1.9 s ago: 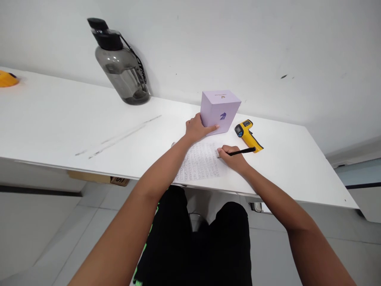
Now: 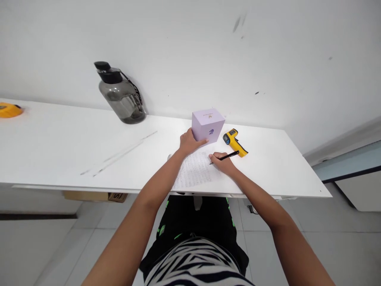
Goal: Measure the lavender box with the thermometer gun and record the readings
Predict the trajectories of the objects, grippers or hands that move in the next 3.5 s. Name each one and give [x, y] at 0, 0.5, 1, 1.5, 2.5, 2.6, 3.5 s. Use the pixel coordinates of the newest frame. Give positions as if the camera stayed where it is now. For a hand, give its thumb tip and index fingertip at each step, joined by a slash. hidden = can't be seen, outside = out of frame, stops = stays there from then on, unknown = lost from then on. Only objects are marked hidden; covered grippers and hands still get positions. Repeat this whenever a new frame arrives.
black pen: [226, 156] [226, 157] [226, 157] [228, 156] [206, 159] stops
right hand: [207, 156]/[216, 163] [207, 157]/[216, 163] [208, 156]/[219, 162] [208, 154]/[215, 163] [229, 145]/[231, 139] stops

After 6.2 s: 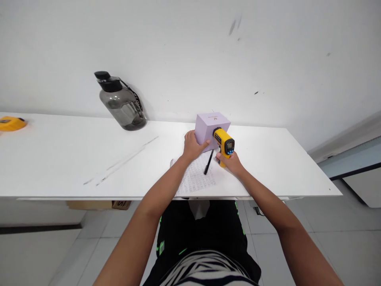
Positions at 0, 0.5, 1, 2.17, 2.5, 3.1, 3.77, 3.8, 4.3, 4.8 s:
yellow thermometer gun: [224, 143] [223, 141] [223, 141] [222, 141] [222, 141] [227, 140] [236, 138] [236, 138] [237, 141] [237, 143]
right hand: [215, 153]/[218, 152] [214, 151]/[219, 146] [213, 151]/[215, 149] [213, 152]/[216, 148] [214, 152]/[216, 149] [219, 147]/[225, 149] [233, 145]/[239, 140] [234, 145]/[239, 140] [235, 147]/[239, 142] [214, 154]/[213, 148]

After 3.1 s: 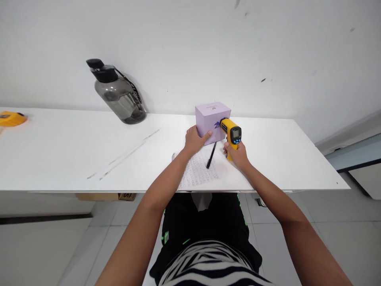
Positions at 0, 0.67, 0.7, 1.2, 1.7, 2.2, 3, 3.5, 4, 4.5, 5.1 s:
yellow thermometer gun: [232, 133] [240, 131] [240, 131] [241, 134] stops
black pen: [211, 156] [211, 156] [211, 156] [211, 156] [211, 156] [208, 162] [244, 127] [231, 157] [233, 160] [229, 155] [229, 153]
right hand: [222, 141]/[228, 142] [237, 138]/[243, 132] [237, 138]/[242, 133] [239, 140]/[243, 135] [217, 148]/[215, 142] [219, 154]/[212, 149] [240, 140]/[237, 130] [217, 153]/[216, 160] [211, 154]/[213, 160] [209, 156]/[220, 163] [209, 156]/[219, 163]

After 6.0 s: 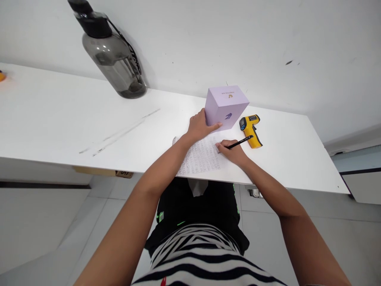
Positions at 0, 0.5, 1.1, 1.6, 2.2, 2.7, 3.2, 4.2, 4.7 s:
lavender box: [226, 107] [226, 108] [226, 107] [225, 108] [225, 108] [225, 108] [223, 109] [218, 107] [217, 106]
yellow thermometer gun: [249, 128] [249, 128] [249, 128] [249, 128] [249, 128] [249, 128] [251, 122] [261, 117] [238, 123]
black pen: [237, 144] [237, 143] [237, 144] [237, 143] [243, 149] [229, 152] [220, 150] stops
left hand: [223, 124]/[211, 116] [222, 124]/[211, 116] [223, 124]/[211, 116] [222, 124]/[211, 116] [222, 124]/[211, 116] [221, 124]/[211, 116] [221, 124]/[211, 115] [217, 115]/[206, 115] [218, 117]/[206, 115]
right hand: [213, 144]/[223, 152] [213, 143]/[226, 151] [214, 142]/[228, 150] [214, 143]/[226, 151] [223, 137]/[224, 147] [224, 141]/[216, 139] [237, 131]/[235, 124] [251, 124]/[258, 117] [229, 134]/[245, 116]

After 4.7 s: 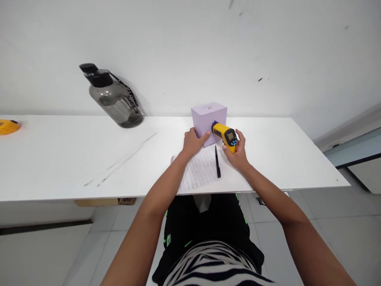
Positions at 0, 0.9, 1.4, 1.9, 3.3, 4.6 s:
yellow thermometer gun: [226, 135] [227, 135] [226, 135] [250, 128] [250, 128] [244, 129]
right hand: [223, 146]/[234, 127] [221, 145]/[233, 128] [221, 147]/[229, 129] [235, 135]/[252, 124] [234, 134]/[252, 122] [230, 137]/[246, 124]

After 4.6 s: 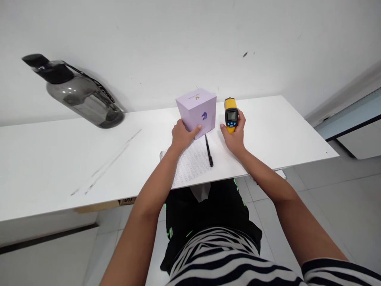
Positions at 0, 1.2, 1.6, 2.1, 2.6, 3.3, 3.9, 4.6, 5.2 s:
lavender box: [197, 112] [197, 112] [197, 112] [197, 111] [198, 112] [198, 113] [198, 112] [198, 112] [178, 108]
left hand: [201, 126]/[188, 122] [201, 125]/[188, 122] [201, 125]/[188, 122] [201, 125]/[188, 122] [201, 125]/[188, 122] [201, 125]/[189, 123] [201, 125]/[189, 122] [201, 125]/[188, 122] [186, 119]/[169, 118]

